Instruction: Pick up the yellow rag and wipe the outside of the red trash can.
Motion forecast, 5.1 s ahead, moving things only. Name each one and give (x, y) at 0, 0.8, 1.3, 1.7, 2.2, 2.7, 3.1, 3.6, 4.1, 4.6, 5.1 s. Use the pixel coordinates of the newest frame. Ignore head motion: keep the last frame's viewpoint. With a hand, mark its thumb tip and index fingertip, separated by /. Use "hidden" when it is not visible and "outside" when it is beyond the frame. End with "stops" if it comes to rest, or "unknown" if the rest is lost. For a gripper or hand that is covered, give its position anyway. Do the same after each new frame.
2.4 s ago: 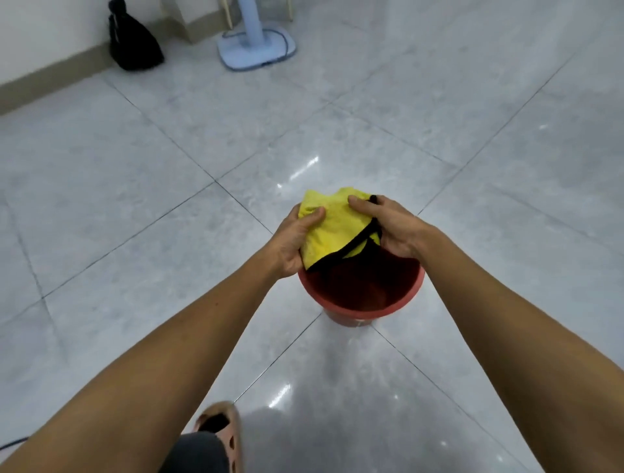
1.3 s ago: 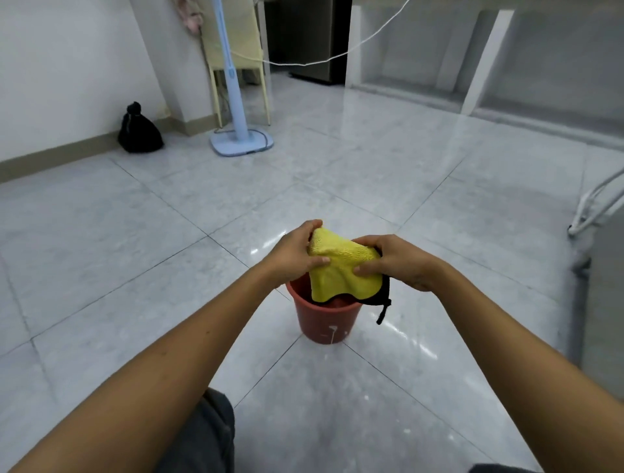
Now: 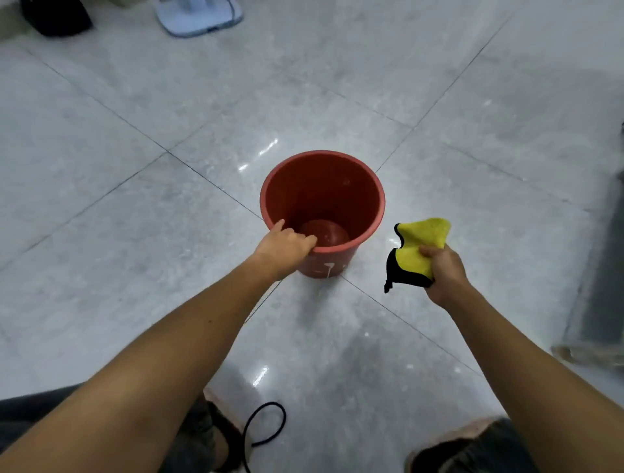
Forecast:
yellow rag with black trim: (416, 252) (344, 189) (353, 209) (354, 193) (342, 169) (338, 186) (363, 216) (368, 220) (356, 220) (358, 228) (358, 229)
red trash can: (323, 213) (306, 220) (306, 213) (307, 215) (305, 215) (306, 212) (306, 219) (307, 232) (307, 249) (313, 244) (313, 242)
left hand: (303, 247)/(307, 240) (318, 164)/(312, 186) (327, 154)/(316, 178) (307, 155)/(299, 179) (319, 155)/(313, 180) (314, 152)/(312, 178) (303, 157)/(302, 184) (308, 222)/(313, 182) (295, 193)/(295, 170) (313, 188)/(314, 167) (312, 188)/(312, 170)
right hand: (420, 251)/(420, 239) (338, 193)/(347, 173) (343, 215)/(354, 197) (358, 188)/(353, 189) (347, 168)/(346, 162) (329, 193)/(335, 171) (350, 220)/(359, 204) (367, 213)/(369, 208) (351, 225)/(355, 209) (346, 234)/(355, 216) (346, 236)/(355, 215)

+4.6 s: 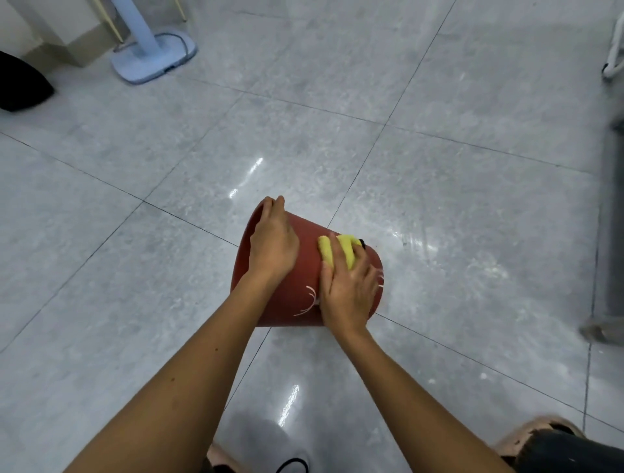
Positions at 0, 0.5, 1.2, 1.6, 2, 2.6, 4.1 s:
yellow rag with black trim: (338, 250) (339, 251) (369, 232) (334, 235) (315, 229) (331, 235) (341, 238)
red trash can: (303, 267) (304, 266) (307, 248) (301, 261) (301, 261) (301, 259) (303, 275)
left hand: (280, 219)/(278, 195) (280, 218)/(278, 198) (300, 241)/(292, 196) (300, 244)/(293, 207) (296, 231)/(291, 194) (300, 226)/(295, 192) (309, 213)/(305, 212)
right hand: (327, 260)/(334, 236) (327, 262)/(333, 236) (368, 232)/(370, 223) (325, 246)/(327, 217) (316, 232)/(308, 210) (325, 252)/(327, 226) (336, 247)/(335, 224)

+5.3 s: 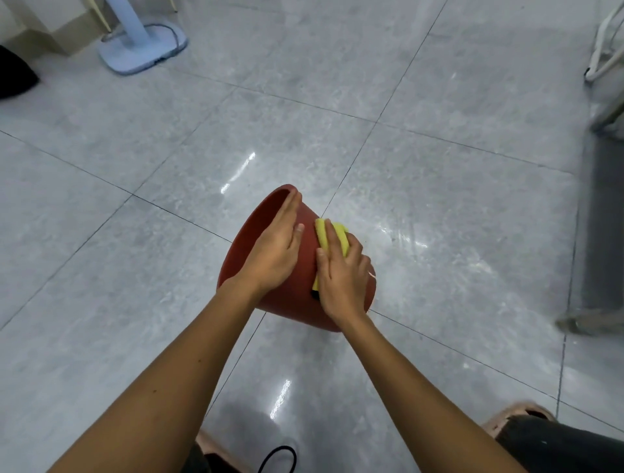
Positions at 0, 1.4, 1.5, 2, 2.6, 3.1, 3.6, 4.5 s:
yellow rag with black trim: (330, 237) (350, 258) (328, 241) (348, 243) (345, 245) (373, 259) (362, 249) (353, 231)
left hand: (301, 224)/(298, 189) (297, 208)/(287, 181) (293, 211)/(283, 185) (288, 211)/(277, 185) (302, 210)/(290, 184) (294, 215)/(285, 186) (274, 219)/(262, 193) (302, 221)/(280, 178)
right hand: (320, 248)/(327, 222) (330, 272)/(344, 249) (315, 253)/(318, 227) (337, 248)/(347, 233) (336, 254)/(346, 236) (368, 264)/(379, 257) (365, 253)/(370, 242) (352, 235)/(357, 221)

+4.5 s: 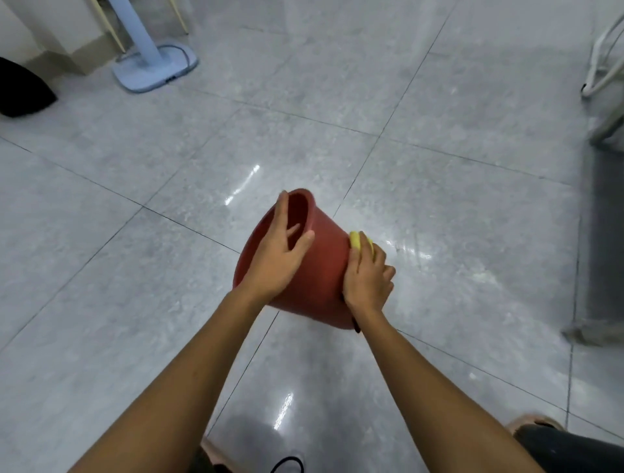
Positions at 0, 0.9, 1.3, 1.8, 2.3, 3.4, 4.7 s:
yellow rag with black trim: (359, 242) (333, 254) (342, 254) (347, 258) (374, 271) (344, 237) (334, 265)
red trash can: (304, 261) (288, 250) (304, 288) (299, 286) (309, 277) (308, 268) (304, 276)
left hand: (311, 232)/(290, 191) (303, 218)/(301, 191) (297, 219)/(300, 233) (277, 277)/(280, 240) (310, 256)/(312, 218) (305, 223)/(302, 195) (288, 247)/(290, 214)
right hand: (359, 245)/(363, 232) (339, 241)/(339, 226) (348, 257)/(347, 239) (356, 254)/(352, 248) (381, 270)/(378, 264) (347, 243)/(345, 229) (327, 279)/(323, 252)

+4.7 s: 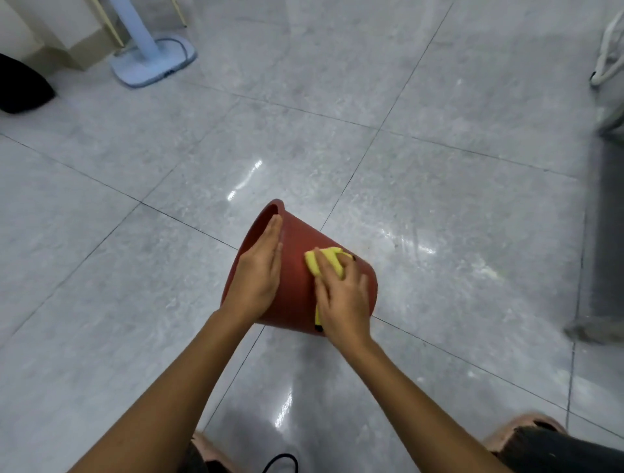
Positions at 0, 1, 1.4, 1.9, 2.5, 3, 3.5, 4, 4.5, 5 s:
yellow rag with black trim: (327, 261) (330, 223) (336, 217) (340, 216) (350, 235) (326, 236) (344, 224) (375, 267) (376, 266) (371, 269)
red trash can: (295, 273) (303, 267) (308, 264) (310, 262) (315, 277) (307, 273) (312, 265) (313, 257) (321, 247) (313, 248)
left hand: (279, 243)/(281, 209) (298, 230)/(305, 200) (313, 224)/(322, 198) (317, 221)/(323, 195) (330, 220)/(313, 192) (281, 245)/(280, 206) (319, 226)/(317, 190) (273, 281)/(278, 247) (343, 251)/(354, 223) (319, 208)/(320, 188)
right hand: (320, 276)/(316, 248) (335, 225)/(332, 210) (332, 218)/(325, 207) (343, 213)/(333, 206) (360, 239)/(355, 226) (326, 244)/(322, 227) (338, 234)/(340, 213) (386, 246)/(382, 238) (390, 240)/(384, 238) (383, 252)/(380, 242)

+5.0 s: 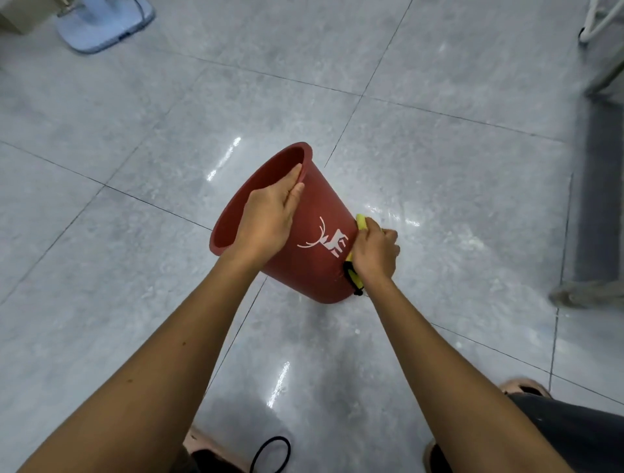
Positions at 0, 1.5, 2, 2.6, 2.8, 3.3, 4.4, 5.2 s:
yellow rag with black trim: (357, 246) (318, 211) (353, 241) (369, 262) (346, 210) (353, 222) (354, 191) (328, 208)
red trash can: (294, 226) (287, 231) (290, 234) (292, 236) (291, 231) (292, 232) (284, 229) (257, 218)
left hand: (297, 181)/(298, 159) (291, 189)/(297, 163) (277, 195)/(282, 171) (286, 194)/(291, 169) (299, 188)/(304, 163) (298, 189)/(302, 163) (224, 238)/(222, 217) (209, 233)/(184, 220)
right hand: (369, 227)/(366, 217) (311, 222)/(307, 193) (358, 213)/(353, 209) (374, 250)/(376, 236) (344, 211)/(347, 191) (356, 217)/(355, 203) (335, 185)/(349, 163) (314, 197)/(337, 179)

